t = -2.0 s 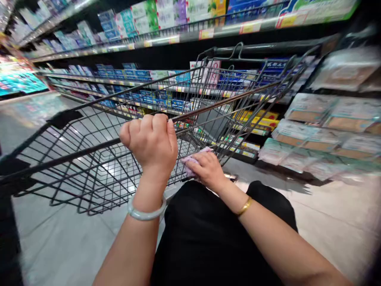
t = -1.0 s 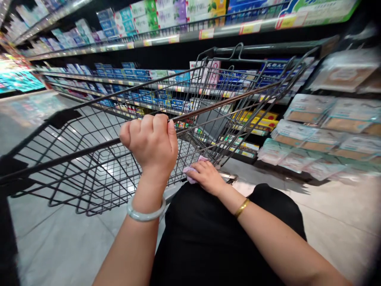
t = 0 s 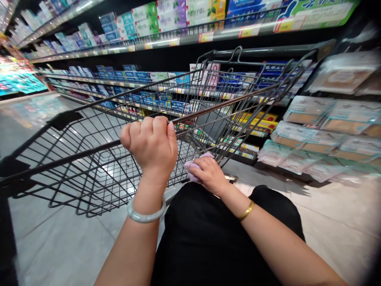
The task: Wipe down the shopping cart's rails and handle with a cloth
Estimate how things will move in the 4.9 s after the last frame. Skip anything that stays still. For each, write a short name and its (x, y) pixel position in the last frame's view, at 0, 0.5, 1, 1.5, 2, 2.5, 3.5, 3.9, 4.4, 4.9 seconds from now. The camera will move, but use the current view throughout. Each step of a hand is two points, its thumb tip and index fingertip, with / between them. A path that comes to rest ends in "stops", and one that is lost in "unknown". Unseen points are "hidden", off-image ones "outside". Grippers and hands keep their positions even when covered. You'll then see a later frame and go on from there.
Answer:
lilac cleaning cloth: (196, 166) (193, 152) (200, 128) (190, 125) (192, 121) (206, 118) (201, 123) (190, 129) (185, 135) (180, 142)
dark wire shopping cart: (173, 141) (174, 141) (176, 137) (169, 135) (166, 137) (168, 138) (166, 139) (162, 138) (156, 138) (157, 138)
left hand: (172, 126)/(169, 123) (172, 125)/(168, 123) (169, 125)/(166, 124) (140, 133)/(146, 126) (130, 139)/(130, 141) (132, 139)/(131, 142) (132, 139)/(133, 143) (132, 140)/(135, 141) stops
right hand: (194, 172)/(187, 166) (193, 154)/(187, 145) (197, 129)/(199, 112) (186, 128)/(188, 111) (187, 126)/(193, 110) (201, 121)/(209, 106) (197, 128)/(204, 113) (184, 135)/(188, 120) (179, 141)/(184, 125) (177, 146)/(179, 135)

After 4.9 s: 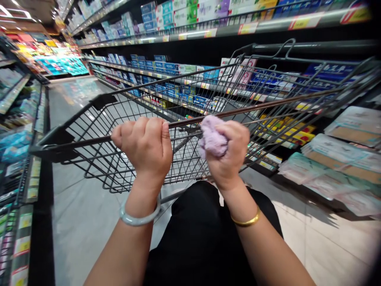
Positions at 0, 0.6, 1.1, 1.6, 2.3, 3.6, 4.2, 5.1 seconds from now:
lilac cleaning cloth: (213, 137) (184, 148) (188, 158) (202, 150) (192, 150) (182, 153) (182, 157) (171, 142)
dark wire shopping cart: (186, 130) (186, 130) (185, 129) (187, 130) (184, 129) (186, 129) (190, 131) (165, 124)
left hand: (165, 127)/(165, 129) (165, 127)/(165, 128) (166, 126)/(165, 128) (165, 127)/(165, 129) (161, 126)/(161, 126) (155, 126)/(153, 130) (152, 133)/(151, 132) (140, 118)/(138, 121)
right hand: (207, 141)/(214, 129) (188, 152)/(182, 143) (190, 160)/(184, 151) (200, 154)/(199, 144) (194, 154)/(188, 145) (180, 156)/(173, 152) (176, 163)/(172, 155) (169, 146)/(161, 139)

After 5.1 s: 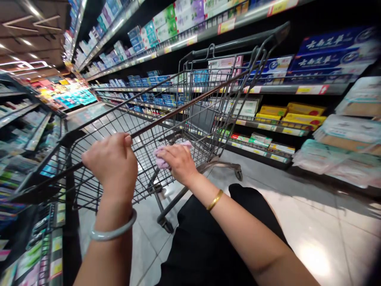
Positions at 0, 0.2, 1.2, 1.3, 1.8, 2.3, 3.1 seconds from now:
lilac cleaning cloth: (166, 155) (168, 149) (171, 151) (170, 151) (175, 151) (184, 140) (205, 140)
left hand: (128, 139)/(128, 142) (141, 134)/(141, 134) (158, 126)/(159, 118) (159, 127)/(161, 117) (166, 124)/(160, 121) (179, 117)/(173, 115) (187, 112)/(179, 113)
right hand: (164, 159)/(155, 153) (172, 154)/(167, 141) (171, 154)/(170, 141) (172, 154)/(171, 141) (173, 154)/(174, 140) (181, 141)/(184, 129) (204, 134)/(204, 129)

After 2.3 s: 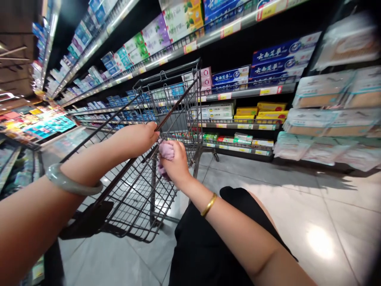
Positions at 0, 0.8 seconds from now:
lilac cleaning cloth: (166, 155) (188, 151)
left hand: (157, 134)/(151, 133) (164, 129)/(158, 130)
right hand: (163, 156)/(164, 145) (186, 145)/(185, 141)

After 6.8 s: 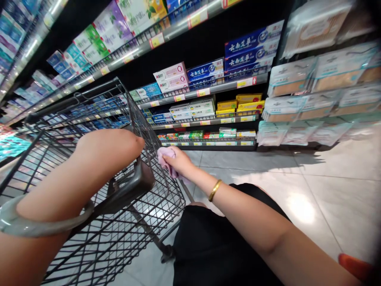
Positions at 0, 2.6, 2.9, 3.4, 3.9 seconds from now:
lilac cleaning cloth: (167, 159) (171, 171) (157, 154) (167, 167) (169, 162)
left hand: (128, 147)/(132, 153) (129, 146)/(132, 153) (131, 146)/(134, 153) (130, 145)/(132, 151) (136, 141)/(137, 146)
right hand: (159, 155)/(160, 151) (165, 170)/(164, 160) (157, 167)/(154, 152) (165, 166)/(159, 154) (166, 161)/(164, 150)

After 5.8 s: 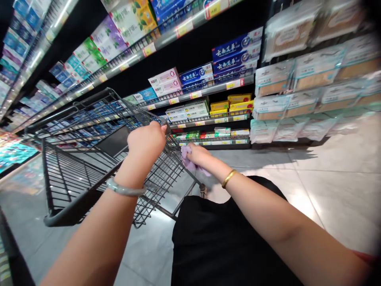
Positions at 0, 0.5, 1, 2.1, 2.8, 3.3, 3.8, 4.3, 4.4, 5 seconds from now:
lilac cleaning cloth: (188, 158) (190, 160) (189, 157) (192, 113) (196, 121) (208, 128) (203, 124) (203, 127) (208, 130) (210, 136)
dark wire shopping cart: (116, 159) (115, 165) (115, 164) (127, 145) (142, 134) (151, 131) stops
left hand: (165, 128)/(155, 132) (150, 139)/(142, 146) (147, 145)/(137, 159) (179, 128)/(173, 142) (187, 118)/(178, 129) (190, 114)/(186, 123) (195, 111)/(192, 119) stops
right hand: (186, 153)/(186, 147) (186, 155)/(188, 148) (186, 150)/(188, 144) (193, 120)/(191, 108) (199, 129)/(196, 118) (205, 128)/(205, 120) (202, 126)/(200, 117) (204, 130)/(202, 122) (205, 131)/(205, 125) (209, 136)/(208, 129)

